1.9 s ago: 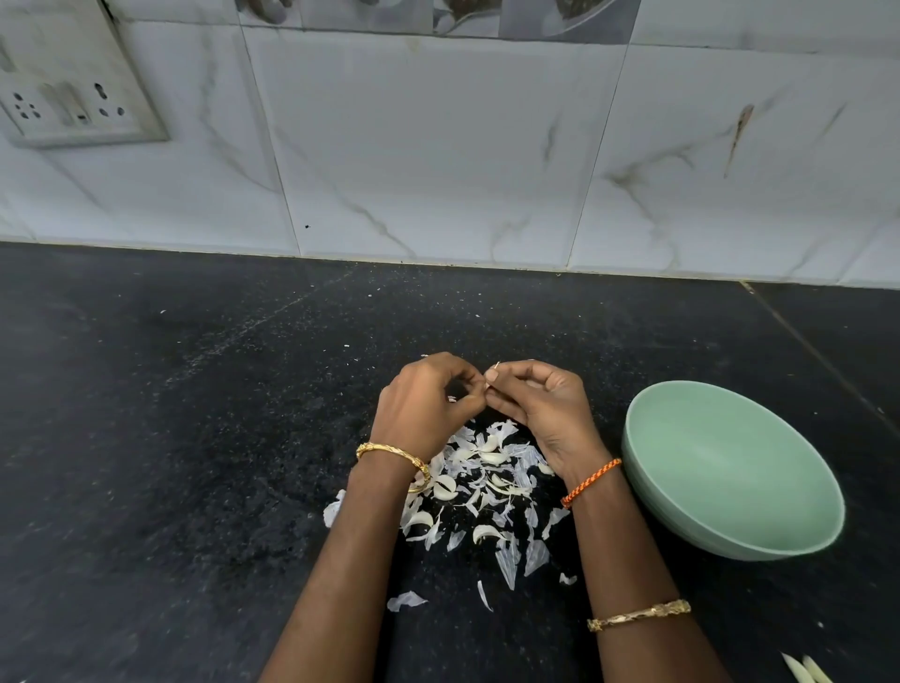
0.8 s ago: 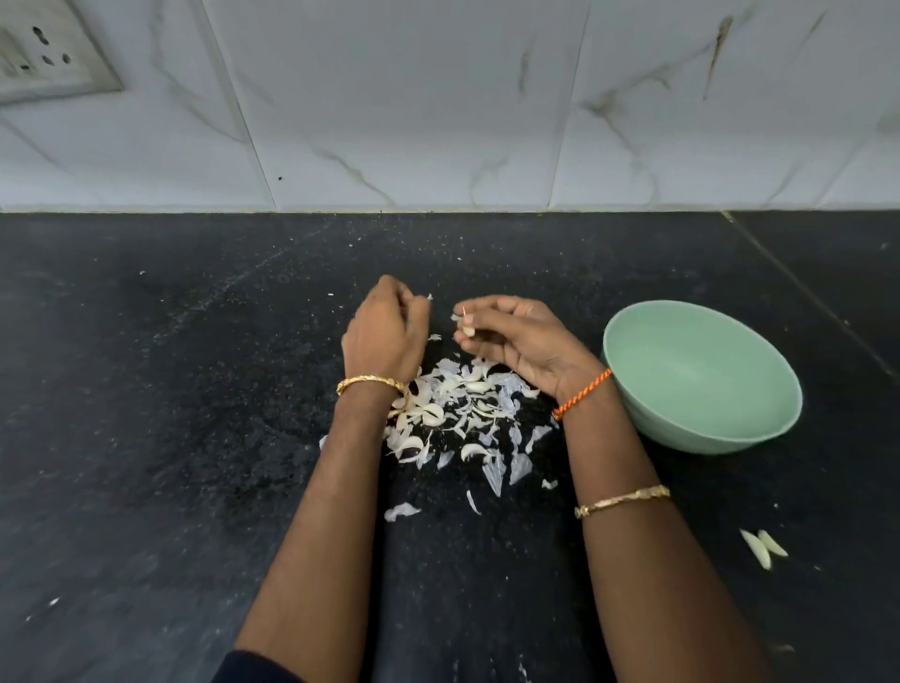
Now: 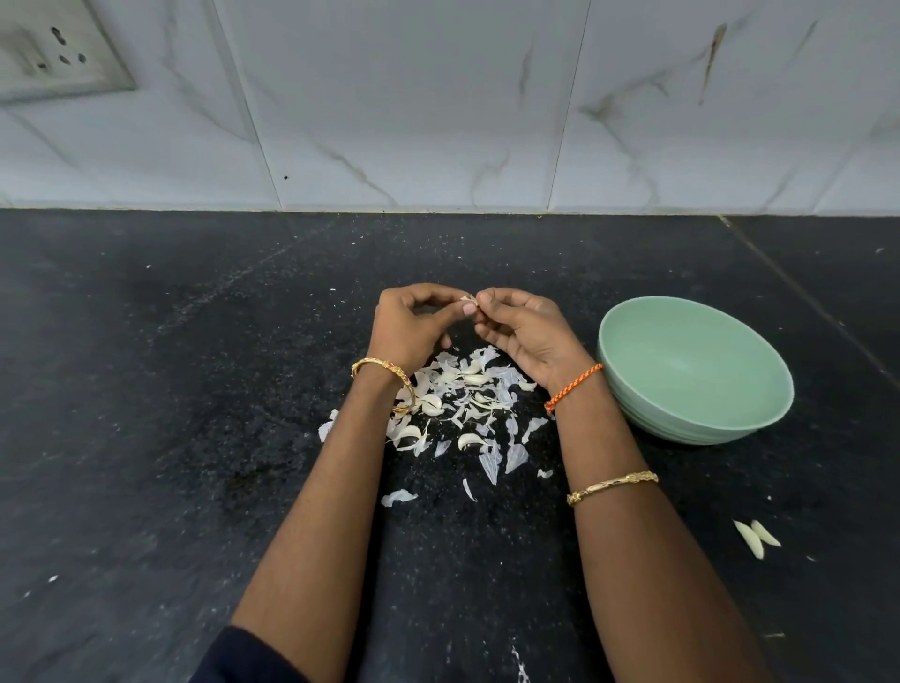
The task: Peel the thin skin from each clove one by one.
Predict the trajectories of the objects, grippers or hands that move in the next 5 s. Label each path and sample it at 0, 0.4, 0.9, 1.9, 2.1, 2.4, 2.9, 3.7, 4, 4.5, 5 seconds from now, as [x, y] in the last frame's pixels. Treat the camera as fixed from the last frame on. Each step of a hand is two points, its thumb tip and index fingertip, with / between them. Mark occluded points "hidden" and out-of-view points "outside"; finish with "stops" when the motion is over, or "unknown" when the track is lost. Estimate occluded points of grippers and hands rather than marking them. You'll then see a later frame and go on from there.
small garlic clove: [471, 301] [471, 300] [459, 305] [469, 295] [463, 294] [466, 299] [469, 295] [459, 293] [476, 282] [472, 289] [460, 287]
left hand: [471, 308]/[469, 298] [464, 306]/[467, 298] [455, 298]/[453, 297] [454, 293]/[463, 283] [457, 292]/[464, 286] [463, 297]/[467, 292] [470, 295]/[470, 292] [446, 291]/[448, 296] [430, 287]/[435, 308] [463, 287]/[472, 279] [449, 282]/[458, 287]
right hand: [478, 302]/[476, 299] [474, 302]/[474, 296] [467, 297]/[461, 301] [477, 294]/[471, 285] [468, 302]/[467, 289] [470, 299]/[470, 292] [471, 309]/[469, 294] [463, 301]/[459, 284] [477, 289]/[472, 274] [479, 288]/[476, 285] [478, 300]/[473, 289]

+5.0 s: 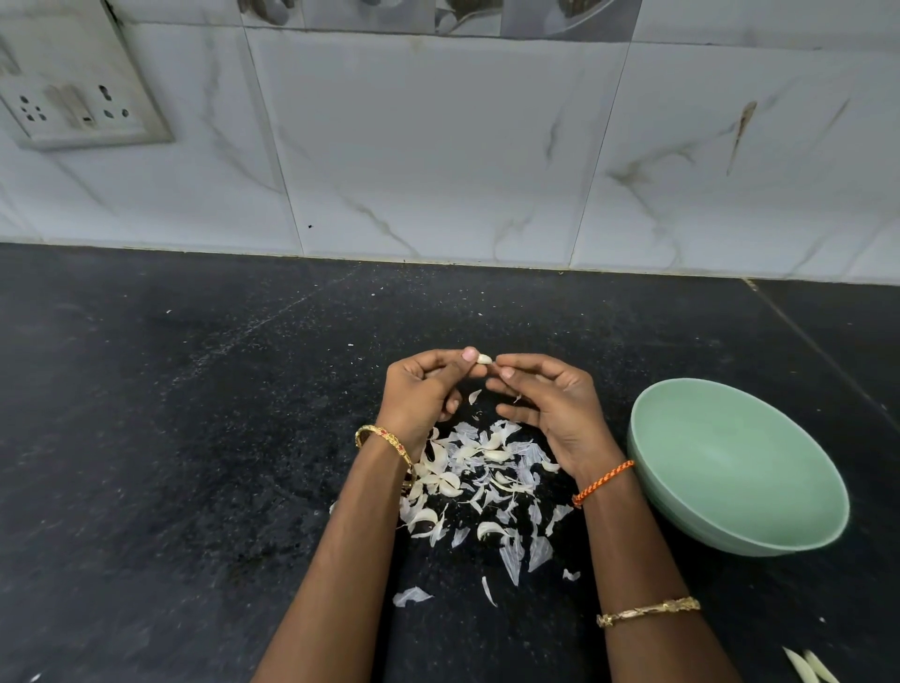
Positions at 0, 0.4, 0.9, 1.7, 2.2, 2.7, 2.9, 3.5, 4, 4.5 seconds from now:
small garlic clove: [484, 359] [482, 365] [482, 369] [472, 393] [482, 460] [523, 461] [510, 452] [483, 453] [496, 460] [502, 465]
left hand: [473, 353]/[482, 359] [474, 351]/[478, 364] [478, 356]/[474, 375] [469, 369]/[465, 394] [469, 423]/[472, 460] [461, 442]/[447, 491] [469, 432]/[438, 486] [472, 459]/[482, 444] [480, 465]/[492, 457] [482, 467]/[492, 476]
right hand: [502, 372]/[497, 361] [486, 381]/[482, 354] [485, 380]/[482, 362] [473, 395]/[474, 388] [492, 480]/[483, 453] [518, 465]/[512, 444] [514, 470]/[516, 441] [535, 457]/[527, 451] [501, 467]/[503, 447] [506, 468]/[501, 451]

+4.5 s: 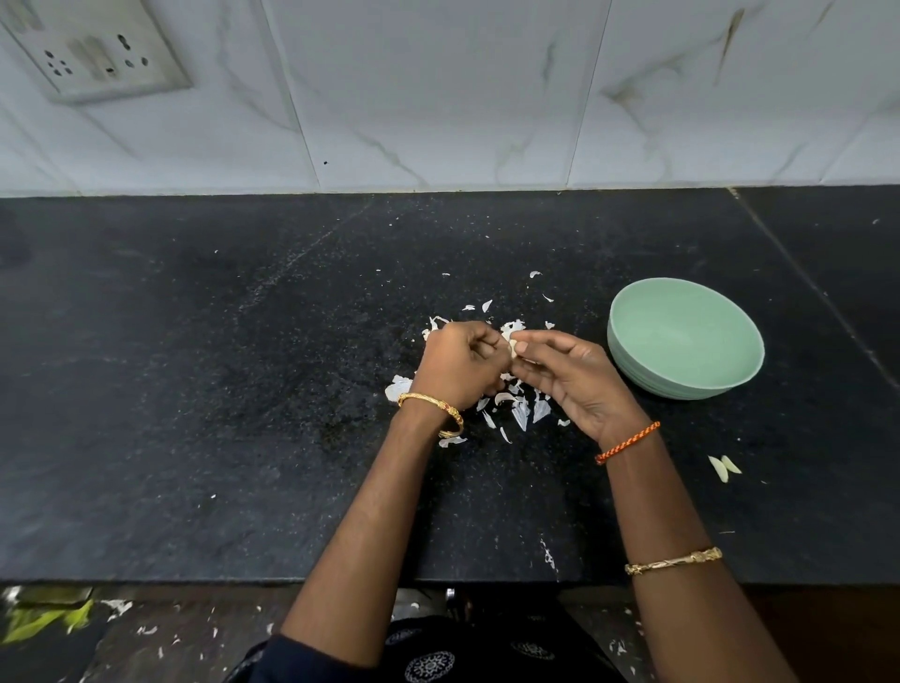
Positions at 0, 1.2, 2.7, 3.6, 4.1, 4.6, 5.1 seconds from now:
small garlic clove: [512, 346] [754, 464] [725, 455] stops
thin curved garlic clove: hidden hidden hidden [506, 330] [510, 323] [520, 319] [519, 317]
left hand: [498, 351]/[505, 356] [700, 464]/[705, 448] [511, 332]/[516, 342] [497, 323]/[505, 331] [503, 322]/[507, 328] [515, 319]/[515, 321] [512, 318]/[514, 322]
right hand: [515, 349]/[511, 337] [772, 468]/[762, 464] [563, 349]/[547, 346] [510, 329]/[510, 313] stops

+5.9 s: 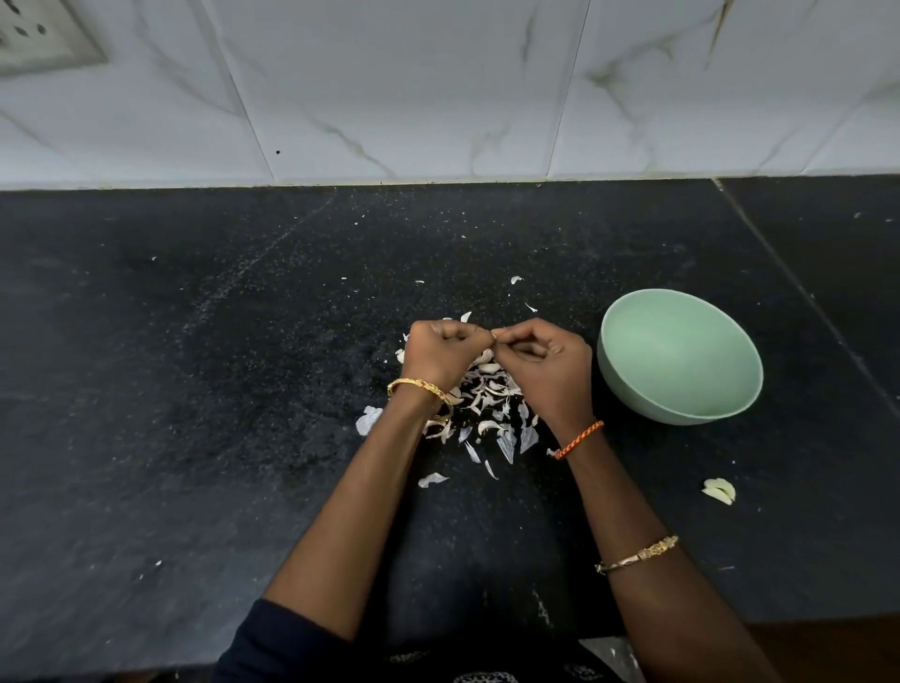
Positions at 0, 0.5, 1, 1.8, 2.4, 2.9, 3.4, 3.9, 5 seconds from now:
thin curved garlic clove: [494, 338] [499, 331] [492, 338] [494, 343] [494, 324] [491, 343] [495, 351] [495, 346] [502, 354]
left hand: [490, 336]/[492, 339] [478, 328]/[466, 343] [492, 336]/[493, 339] [484, 342]/[481, 344] [468, 336]/[465, 347] [485, 339]/[490, 338] [489, 349]/[481, 350] [491, 349]/[478, 347] [477, 353]/[466, 378]
right hand: [493, 346]/[497, 339] [499, 338]/[518, 334] [494, 344]/[505, 322] [493, 350]/[497, 325] [491, 335]/[499, 313] [497, 347]/[495, 334] [499, 347]/[508, 333] [495, 342]/[521, 316] [509, 353]/[520, 320]

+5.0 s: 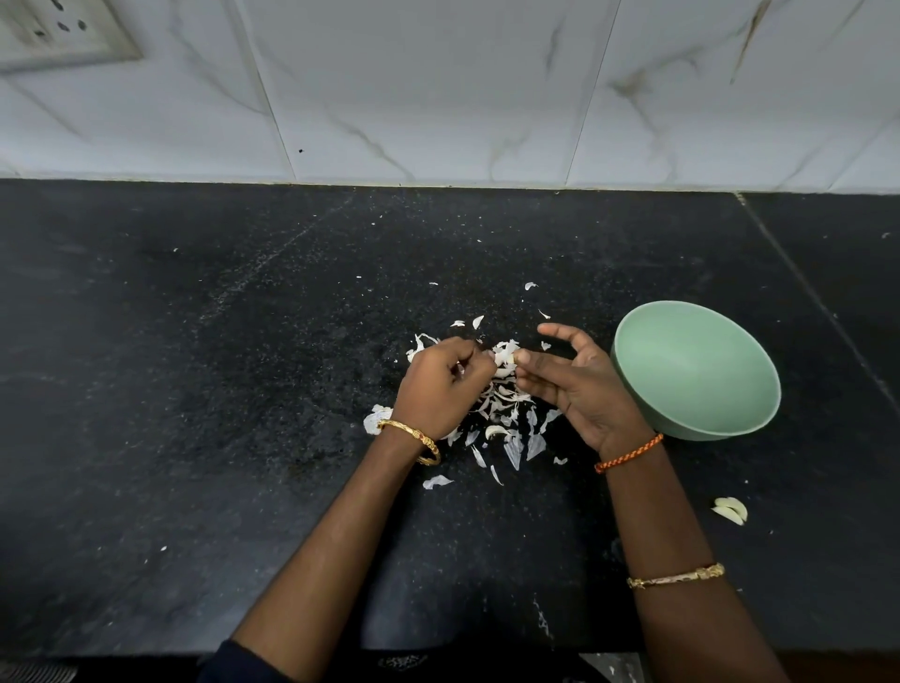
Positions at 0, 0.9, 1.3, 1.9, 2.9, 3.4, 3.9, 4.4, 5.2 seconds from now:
left hand: [488, 356]/[476, 381] [501, 353]/[503, 357] [506, 355]/[509, 358] [502, 371]/[500, 368] [486, 357]/[475, 380] [504, 362]/[502, 367] [500, 367]/[503, 360] [495, 366]/[498, 371] [496, 365]/[494, 366]
right hand: [521, 358]/[532, 325] [508, 345]/[529, 323] [515, 351]/[515, 345] [516, 357]/[512, 353] [513, 378]/[507, 366] [507, 369]/[510, 361] [500, 376]/[510, 365] [502, 377]/[501, 361] [503, 373]/[499, 359]

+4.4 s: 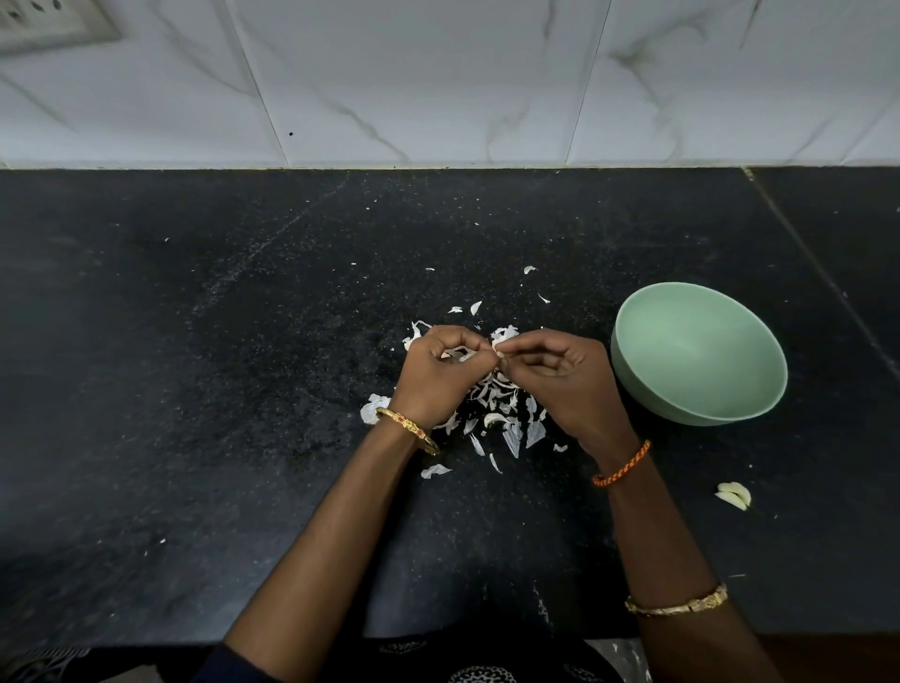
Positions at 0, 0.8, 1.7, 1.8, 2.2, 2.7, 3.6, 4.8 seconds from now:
thin curved garlic clove: [499, 353] [495, 351] [523, 330] [518, 330] [506, 334] [498, 337] stops
left hand: [493, 353]/[496, 358] [494, 352]/[491, 353] [487, 335]/[478, 354] [491, 335]/[493, 333] [502, 327]/[503, 329] [491, 327]/[499, 328] [497, 330]/[502, 329] [493, 323]/[495, 318]
right hand: [499, 364]/[498, 348] [501, 360]/[497, 346] [519, 332]/[518, 319] [520, 335]/[511, 319] [505, 340]/[503, 340] [504, 337]/[496, 343] [505, 343]/[504, 344] [497, 344]/[495, 343]

